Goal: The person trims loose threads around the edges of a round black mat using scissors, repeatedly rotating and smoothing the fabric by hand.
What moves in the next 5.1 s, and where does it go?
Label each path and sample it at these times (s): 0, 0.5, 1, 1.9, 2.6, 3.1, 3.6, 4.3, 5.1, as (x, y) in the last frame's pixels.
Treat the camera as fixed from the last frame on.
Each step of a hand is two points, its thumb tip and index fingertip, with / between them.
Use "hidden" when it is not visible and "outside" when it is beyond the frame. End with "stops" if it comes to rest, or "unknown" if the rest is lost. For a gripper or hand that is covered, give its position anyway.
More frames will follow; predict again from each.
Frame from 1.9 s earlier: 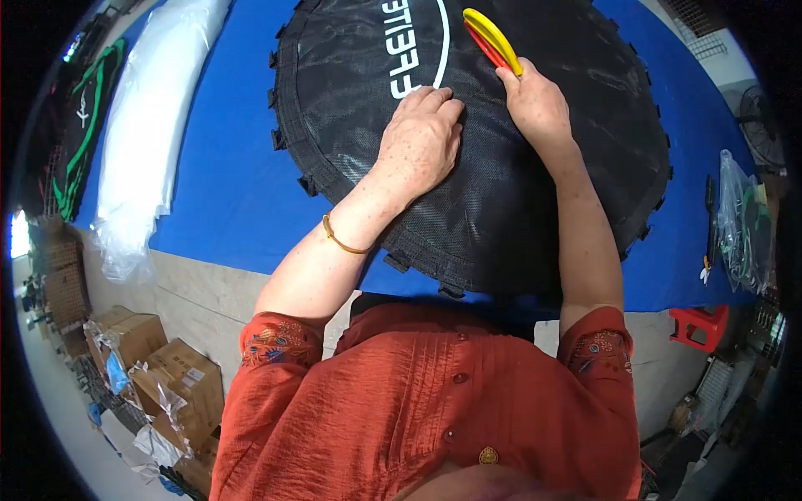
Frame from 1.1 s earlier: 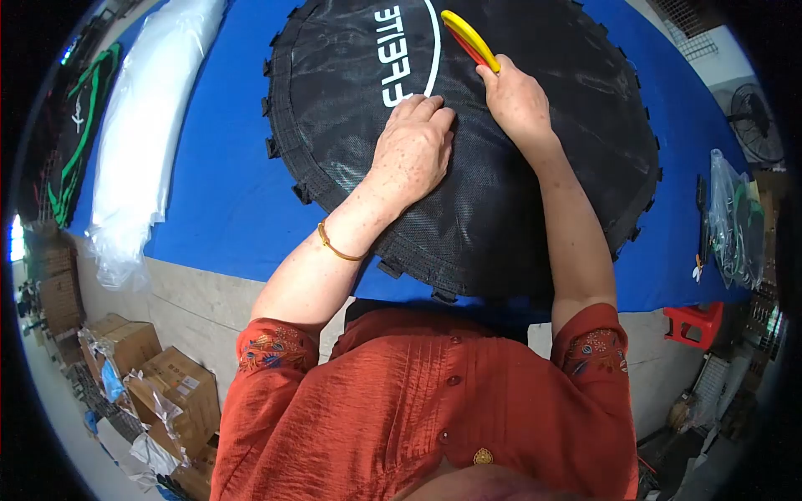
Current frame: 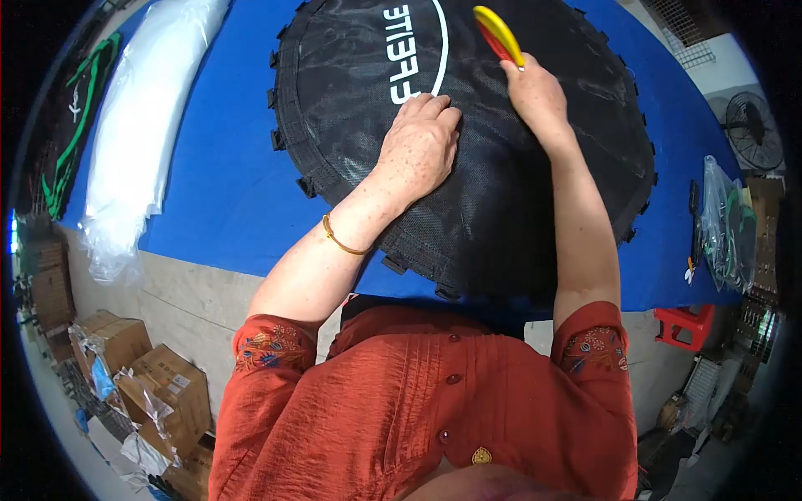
scissors with yellow and red handles: (504, 43) (517, 58) (502, 56) (486, 83) (477, 73) (480, 91) (494, 120) (512, 131) (526, 121)
right hand: (503, 60)/(516, 64) (516, 78)/(526, 82) (503, 78)/(514, 83) (490, 108)/(504, 108) (481, 97)/(494, 97) (483, 115)/(497, 113) (496, 145)/(512, 149) (518, 154)/(531, 158) (525, 148)/(537, 150)

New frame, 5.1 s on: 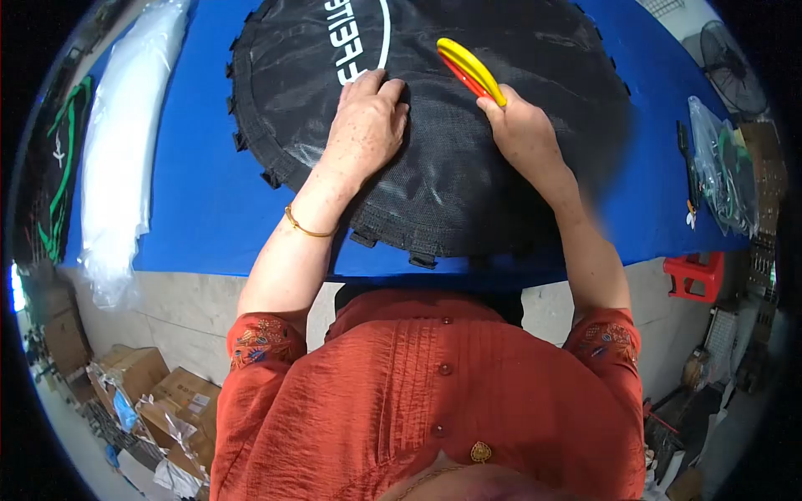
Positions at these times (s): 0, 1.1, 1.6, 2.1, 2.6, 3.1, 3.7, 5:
round black mat with white logo: (424, 78) (424, 78) (424, 78) (424, 78) (424, 78) (424, 78) (424, 78) (438, 88)
scissors with yellow and red handles: (476, 75) (398, 65) (396, 81) (420, 72) (434, 65) (441, 90) (523, 104) (521, 177)
left hand: (402, 105)/(400, 80) (405, 131)/(382, 88) (407, 130)/(383, 87) unknown
right hand: (479, 101)/(495, 103) (408, 88)/(421, 82) (408, 102)/(424, 97) (431, 93)/(447, 91) (443, 89)/(459, 90) (455, 111)/(473, 112) (529, 126)/(543, 133) (545, 192)/(554, 191)

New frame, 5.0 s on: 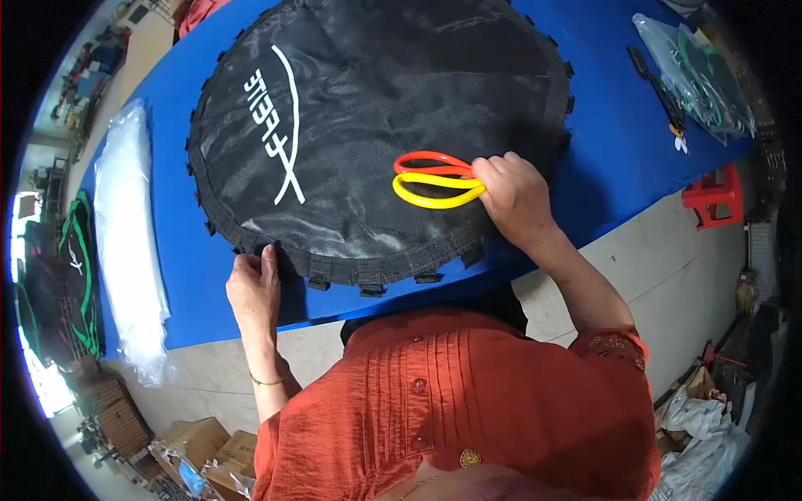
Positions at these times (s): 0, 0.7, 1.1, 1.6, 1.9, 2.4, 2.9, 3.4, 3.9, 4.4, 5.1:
scissors with yellow and red handles: (446, 180) (492, 146) (469, 173) (410, 202) (442, 156) (460, 116) (482, 139) (507, 155) (505, 153) (504, 153) (485, 130)
left hand: (271, 247)/(259, 268) (273, 256)/(265, 280) (237, 244)/(236, 258) (262, 197)/(247, 184) (437, 260)/(415, 214) (508, 246)/(493, 190) (519, 240)/(500, 190) (519, 240)/(505, 177) stops
right hand: (480, 184)/(484, 180) (520, 161)/(520, 149) (493, 191)/(500, 184) (436, 217)/(446, 209) (457, 167)/(475, 160) (478, 126)/(481, 115) (501, 142)/(502, 134) (524, 160)/(528, 152) (521, 163)/(528, 155) (520, 165)/(527, 157) (499, 144)/(504, 136)

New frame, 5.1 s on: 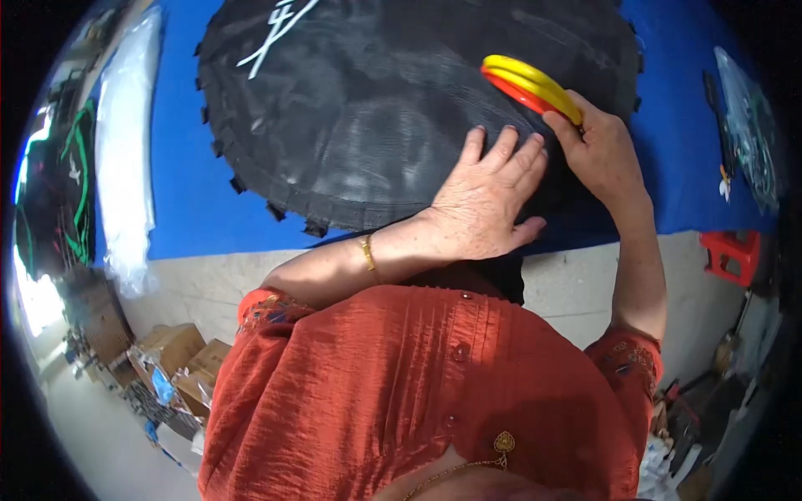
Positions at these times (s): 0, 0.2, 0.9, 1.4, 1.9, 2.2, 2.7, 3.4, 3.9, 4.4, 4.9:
scissors with yellow and red handles: (536, 90) (529, 86) (344, 108) (265, 99) (294, 28) outside outside (316, 1) (314, 6) stops
left hand: (536, 223)/(542, 154) (521, 229)/(526, 166) (339, 172)/(314, 133) (334, 174)/(315, 138) stops
right hand: (549, 111)/(556, 104) (542, 108)/(550, 102) (372, 112)/(371, 102) (296, 91)/(288, 84) (325, 31)/(321, 21) outside outside (326, 15)/(345, 9) (327, 18)/(346, 12) (332, 21)/(349, 14) (334, 19)/(350, 11)

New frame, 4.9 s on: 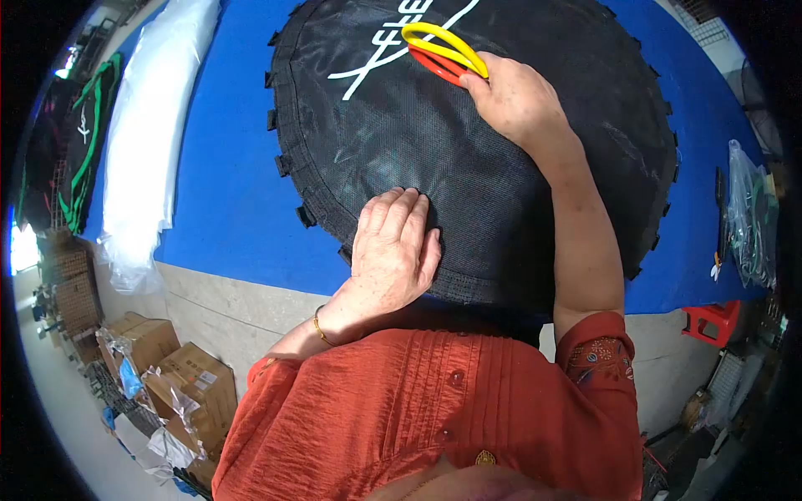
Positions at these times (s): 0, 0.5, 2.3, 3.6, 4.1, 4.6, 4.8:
scissors with yellow and red handles: (450, 55) (456, 63) (480, 71) (498, 38) (496, 35) (481, 45) (471, 60)
right hand: (467, 77)/(477, 71) (476, 83)/(483, 74) (492, 83)/(496, 76) (512, 57)/(513, 43) (511, 55)/(514, 43) (496, 62)/(501, 50) (487, 73)/(491, 61)

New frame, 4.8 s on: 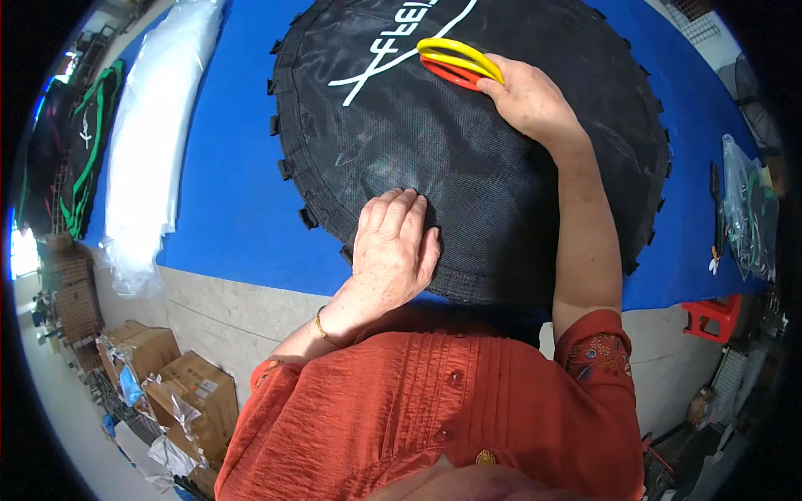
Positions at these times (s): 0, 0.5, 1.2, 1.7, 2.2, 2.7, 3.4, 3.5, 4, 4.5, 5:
scissors with yellow and red handles: (465, 65) (448, 62) (444, 66) (472, 81) (460, 75) (456, 69) (335, 139) (334, 126) (332, 149) (336, 131) (330, 146)
left hand: (429, 232)/(425, 196) (428, 232)/(425, 197) (429, 232)/(426, 197) (430, 233)/(423, 198) (431, 234)/(423, 197) (409, 228)/(399, 190) (391, 218)/(367, 175) stops
right hand: (480, 77)/(484, 65) (467, 78)/(465, 63) (466, 81)/(465, 69) (491, 91)/(487, 76) (483, 89)/(480, 76) (474, 81)/(474, 68) (359, 150)/(363, 132) (357, 140)/(360, 122) (358, 156)/(361, 140) (362, 145)/(367, 128) (355, 154)/(358, 136)

